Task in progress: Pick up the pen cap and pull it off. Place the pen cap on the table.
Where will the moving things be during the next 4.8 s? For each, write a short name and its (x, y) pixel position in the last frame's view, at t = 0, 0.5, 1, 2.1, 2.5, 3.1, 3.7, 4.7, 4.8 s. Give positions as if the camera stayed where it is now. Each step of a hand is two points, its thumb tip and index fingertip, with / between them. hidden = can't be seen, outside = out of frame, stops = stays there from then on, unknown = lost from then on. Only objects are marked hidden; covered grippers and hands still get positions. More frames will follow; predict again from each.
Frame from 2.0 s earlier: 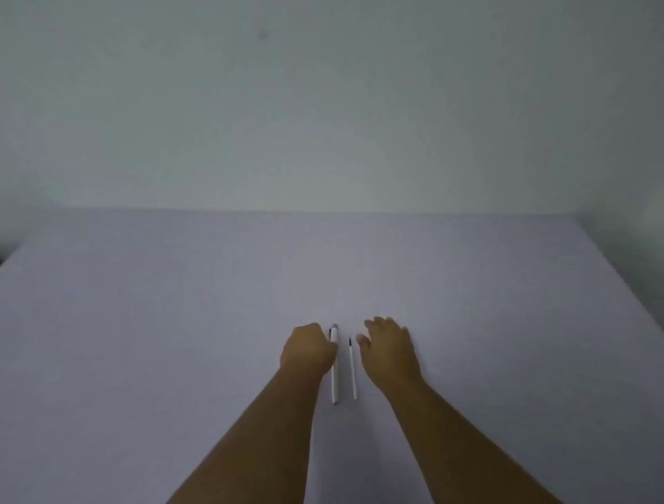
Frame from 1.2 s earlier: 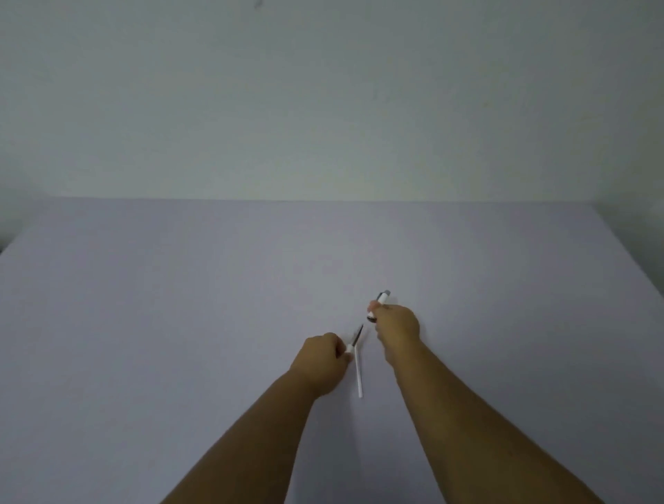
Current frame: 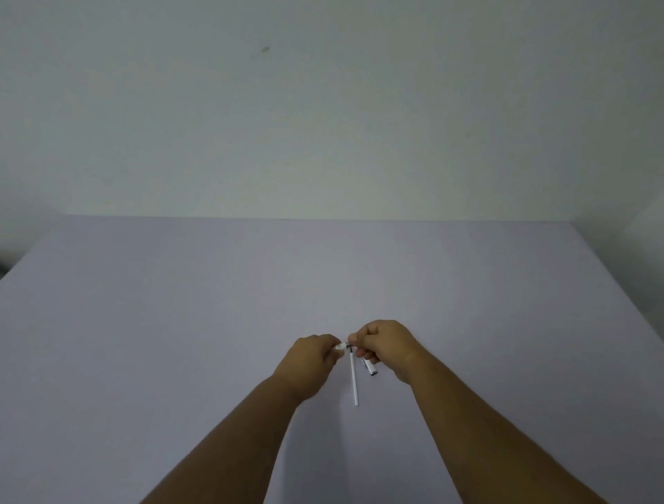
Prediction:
white pen barrel: (339, 347) (336, 342) (338, 342) (346, 341) (343, 339) (336, 333) (334, 351) (346, 347) (341, 348)
silver pen tip section: (352, 346) (354, 341) (351, 345) (361, 344) (364, 339) (381, 302) (376, 349) stops
clear ink cartridge with dark ink: hidden hidden hidden hidden hidden (356, 323) (345, 338) (379, 320) (397, 331)
left hand: (338, 343)/(336, 354) (336, 338)/(331, 350) (337, 337)/(335, 342) (344, 335)/(344, 337) (342, 332)/(341, 336) (340, 331)/(347, 326) (339, 349)/(343, 349) (349, 345)/(355, 344) (342, 348)/(349, 342)
right hand: (349, 337)/(351, 345) (351, 345)/(350, 338) (353, 336)/(353, 339) (358, 331)/(359, 338) (358, 339)/(357, 328) (373, 299)/(370, 298) (382, 352)/(382, 353) (386, 308)/(382, 312) (399, 315)/(392, 324)

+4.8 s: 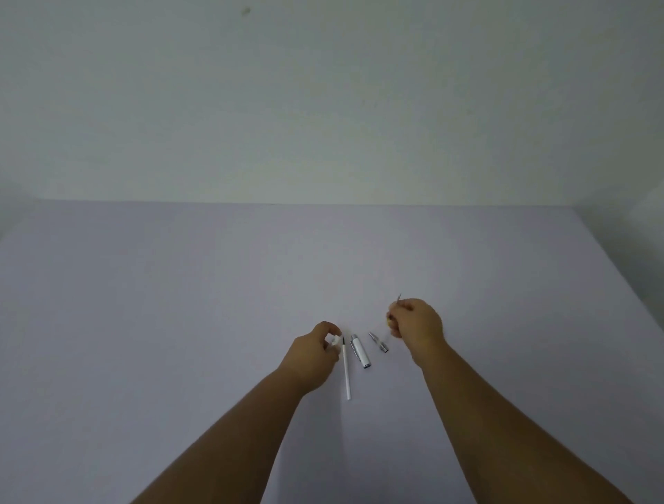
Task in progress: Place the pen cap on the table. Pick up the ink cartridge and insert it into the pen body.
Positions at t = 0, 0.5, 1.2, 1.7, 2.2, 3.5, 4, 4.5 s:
white pen barrel: (333, 342) (329, 347) (314, 346) (322, 355) (341, 350) (334, 347) (335, 345) (341, 344)
white ink cartridge: (345, 369) (345, 369) (338, 357) (356, 324) (356, 334) (348, 329) hidden hidden
silver pen tip section: (379, 343) (379, 343) (379, 343) (379, 343) (379, 343) (367, 308) (354, 333) (359, 339)
clear ink cartridge with dark ink: (391, 325) (391, 357) (385, 362) stops
left hand: (334, 342)/(341, 335) (331, 347)/(332, 343) (316, 351)/(315, 344) (322, 362)/(321, 354) (344, 355)/(345, 347) (336, 349)/(345, 332) (334, 351)/(337, 341) (339, 348)/(344, 339)
right hand: (394, 307)/(387, 316) (390, 335)/(391, 344) (346, 366)/(346, 359) (357, 323)/(354, 329) (366, 315)/(364, 326) (373, 300)/(366, 308) (359, 321)/(354, 324) (357, 317)/(362, 329)

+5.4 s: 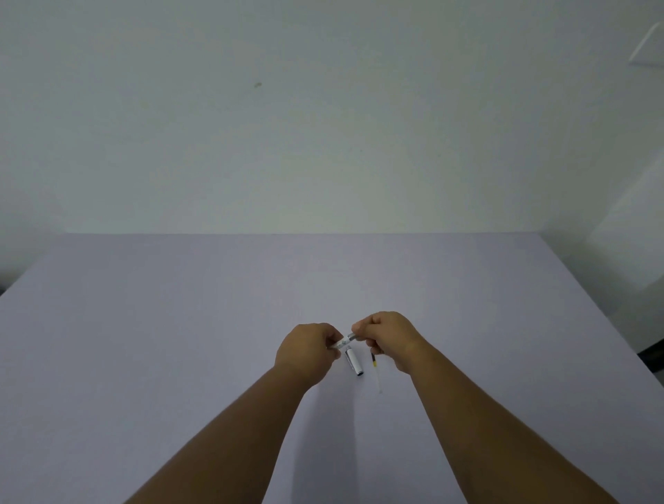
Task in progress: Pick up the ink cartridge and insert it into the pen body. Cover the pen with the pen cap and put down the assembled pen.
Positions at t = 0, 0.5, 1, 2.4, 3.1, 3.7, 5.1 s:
white pen barrel: (339, 344) (340, 339) (343, 340) (327, 359) (331, 363) (331, 377) (333, 380)
white pen cap with clip: (355, 363) (355, 363) (355, 363) (350, 329) (345, 324) (335, 342) (332, 342)
silver pen tip section: (354, 336) (354, 332) (357, 331) (335, 327) hidden hidden hidden
clear ink cartridge with dark ink: (375, 365) (375, 365) (375, 365) (375, 365) (375, 365) (374, 362) (353, 365)
left hand: (337, 347)/(341, 340) (337, 344)/(341, 337) (341, 345)/(344, 339) (338, 354)/(330, 350) (342, 358)/(336, 353) (341, 370)/(334, 366) (343, 366)/(328, 362)
right hand: (352, 322)/(353, 332) (354, 325)/(352, 329) (353, 316)/(357, 334) (351, 318)/(350, 327) (345, 318)/(343, 324) (374, 356)/(378, 361) (351, 362)/(355, 371)

